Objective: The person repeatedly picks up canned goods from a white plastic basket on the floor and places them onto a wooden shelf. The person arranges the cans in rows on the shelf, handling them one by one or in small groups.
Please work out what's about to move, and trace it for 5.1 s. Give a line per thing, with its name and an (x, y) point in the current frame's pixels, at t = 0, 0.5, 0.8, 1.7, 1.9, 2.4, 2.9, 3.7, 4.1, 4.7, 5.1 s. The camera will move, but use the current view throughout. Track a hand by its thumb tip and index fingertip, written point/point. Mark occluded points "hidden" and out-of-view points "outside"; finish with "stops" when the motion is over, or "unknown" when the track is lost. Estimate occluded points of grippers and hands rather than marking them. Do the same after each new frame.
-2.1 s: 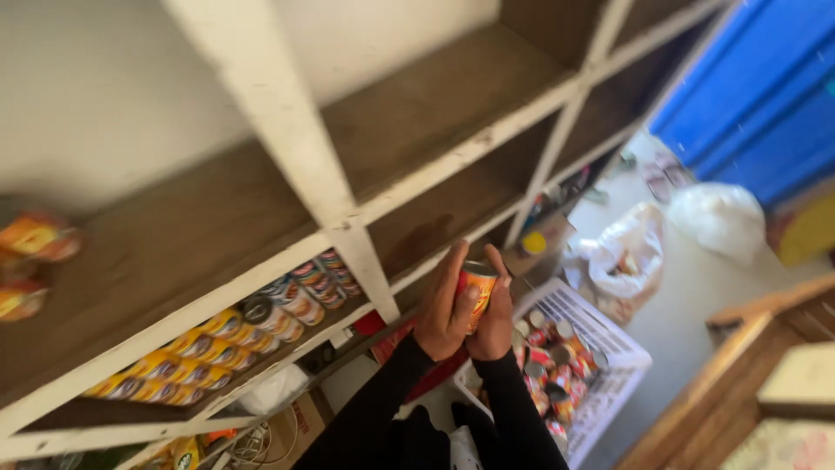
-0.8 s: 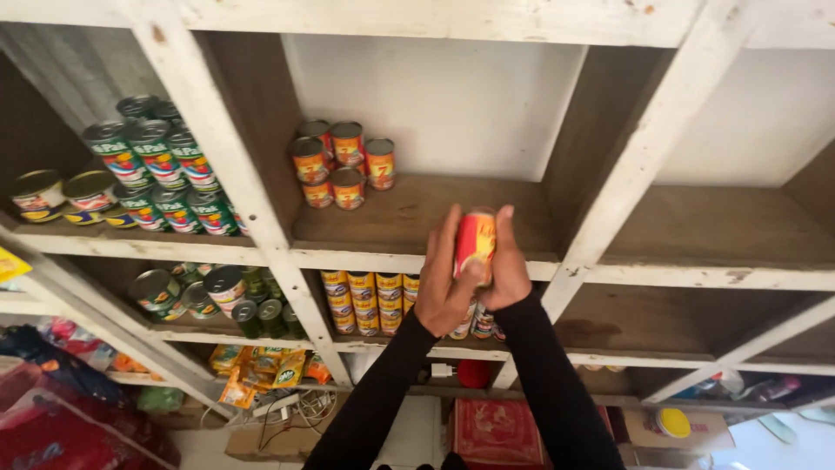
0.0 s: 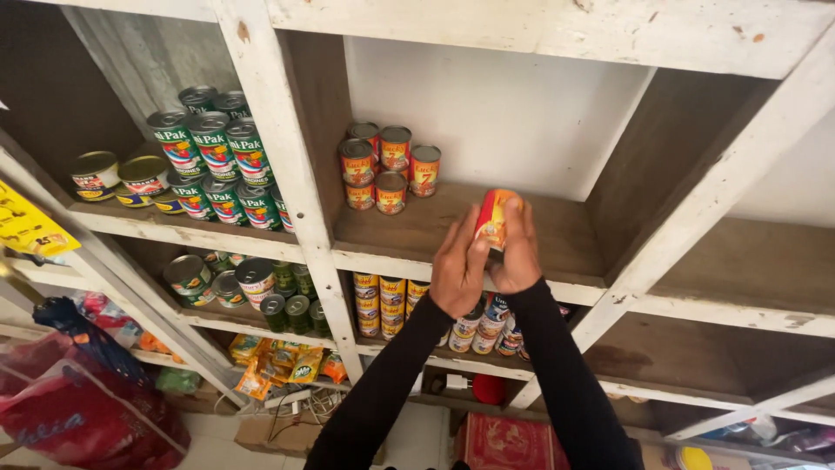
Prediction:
red and yellow Lucky 7 can: (494, 219) (478, 198) (473, 183) (463, 170) stops
left hand: (486, 242)/(475, 207) (485, 208)/(476, 158) (481, 167)/(466, 159) (461, 166)/(466, 152) (459, 169)/(467, 152) (459, 170)/(467, 150) (444, 172)/(469, 143) (429, 169)/(431, 151) (428, 166)/(429, 150) (432, 146)/(431, 128) (408, 142)/(423, 119)
right hand: (513, 204)/(501, 200) (499, 175)/(501, 155) (483, 180)/(476, 153) (460, 184)/(469, 145) (459, 185)/(467, 148) (457, 183)/(467, 149) (456, 187)/(464, 157) (452, 188)/(461, 158) stops

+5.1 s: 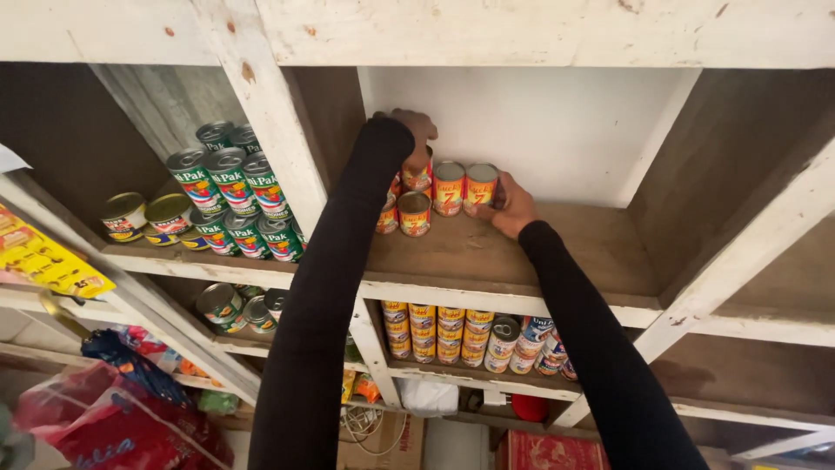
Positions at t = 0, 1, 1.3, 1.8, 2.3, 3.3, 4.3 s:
red and yellow Lucky 7 can: (480, 189) (482, 190) (485, 191) (484, 191) (434, 205) stops
left hand: (419, 163)/(433, 136) (424, 163)/(424, 154) (419, 220)/(421, 213) (426, 226)/(421, 216) (500, 304)/(489, 284) outside outside
right hand: (468, 209)/(481, 174) (469, 209)/(484, 176) (471, 209)/(484, 179) (470, 213)/(484, 174) (492, 243)/(516, 205) outside outside

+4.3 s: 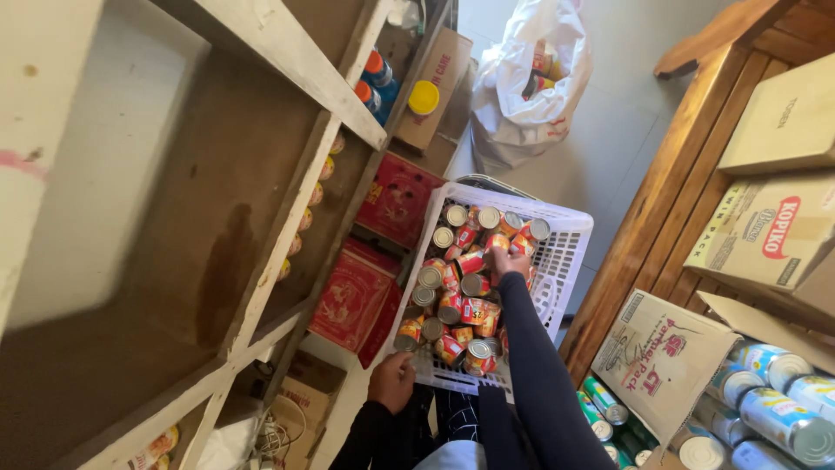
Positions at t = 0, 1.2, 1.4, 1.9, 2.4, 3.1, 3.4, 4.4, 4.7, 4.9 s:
red and yellow Lucky 7 can: (497, 244) outside outside outside outside outside outside outside outside outside
left hand: (412, 365)/(411, 352) outside outside outside unknown
right hand: (495, 243)/(494, 249) outside outside outside outside outside outside outside outside outside

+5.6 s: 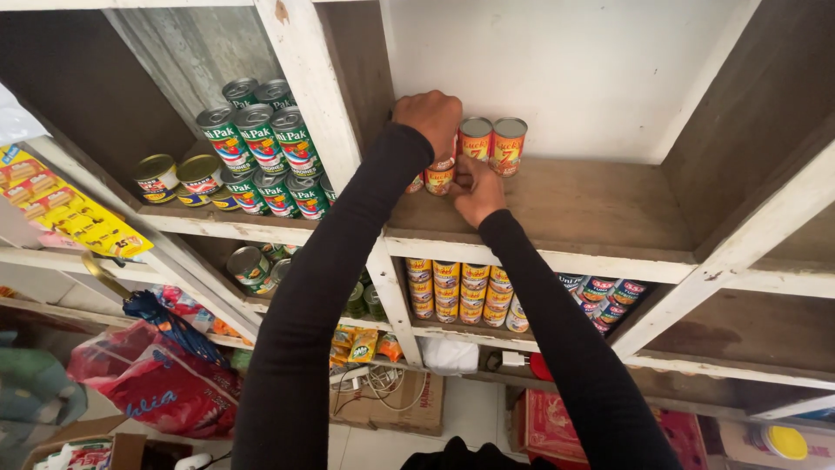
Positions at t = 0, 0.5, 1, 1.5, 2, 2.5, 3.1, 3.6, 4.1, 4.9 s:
left hand: (438, 137)/(442, 125) (439, 143)/(441, 131) (438, 144)/(441, 131) (439, 142)/(442, 128) (439, 141)/(441, 129) (434, 169)/(430, 168) (426, 200)/(426, 181) (420, 144)/(419, 140) (420, 113)/(418, 117) (447, 107)/(451, 107)
right hand: (450, 186)/(453, 159) (447, 188)/(449, 161) (449, 187)/(454, 160) (448, 186)/(450, 164) (448, 186)/(452, 162) (452, 175)/(458, 151) (448, 165)/(451, 151) (449, 171)/(450, 151) (447, 171)/(453, 149) (515, 152)/(530, 133)

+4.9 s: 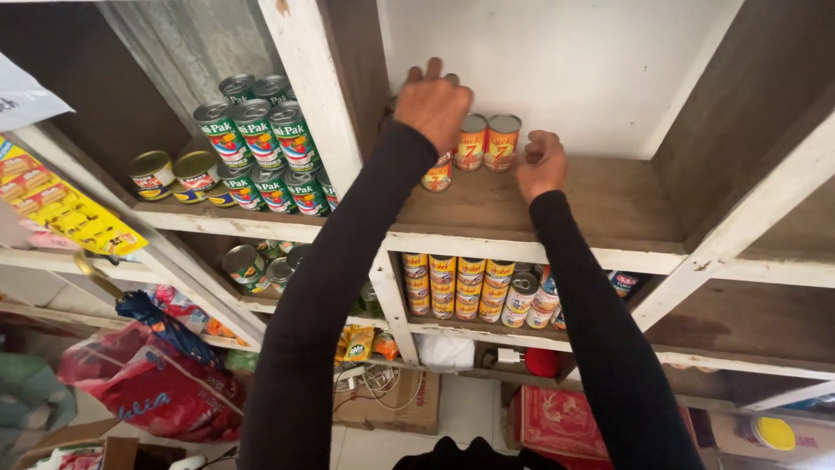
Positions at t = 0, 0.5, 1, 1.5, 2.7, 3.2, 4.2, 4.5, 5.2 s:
red and yellow Lucky 7 can: hidden hidden hidden hidden outside outside (607, 295) (597, 234) (545, 165)
left hand: (446, 112)/(450, 112) (504, 138)/(498, 127) (656, 397)/(669, 383) outside outside outside (565, 291)/(580, 273) (580, 258)/(571, 234) (547, 150)/(543, 130)
right hand: (513, 157)/(529, 138) (511, 174)/(529, 146) (644, 394)/(662, 380) outside outside outside (609, 304)/(626, 277) (603, 230)/(583, 221) (534, 178)/(541, 155)

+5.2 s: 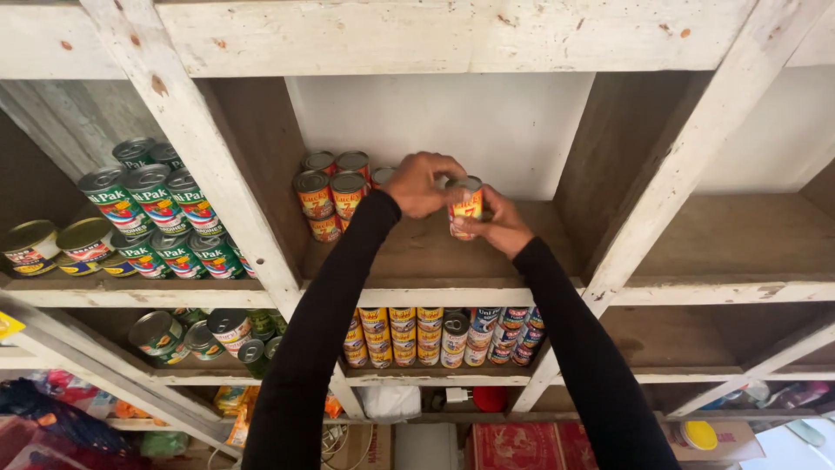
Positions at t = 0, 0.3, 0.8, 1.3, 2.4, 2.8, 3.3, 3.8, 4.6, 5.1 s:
red and yellow Lucky 7 can: (465, 208) (461, 192) (456, 187) (452, 189) (453, 187) (478, 205) hidden hidden hidden hidden
left hand: (464, 195)/(461, 176) (430, 179)/(436, 151) (424, 185)/(435, 166) (425, 191)/(432, 169) (426, 191)/(439, 166) (463, 208)/(466, 169) (584, 450)/(592, 438) outside outside outside
right hand: (456, 219)/(461, 198) (452, 206)/(460, 178) (447, 202)/(458, 172) (442, 204)/(457, 175) (441, 207)/(454, 181) (482, 223)/(493, 190) (558, 458)/(575, 428) outside outside outside

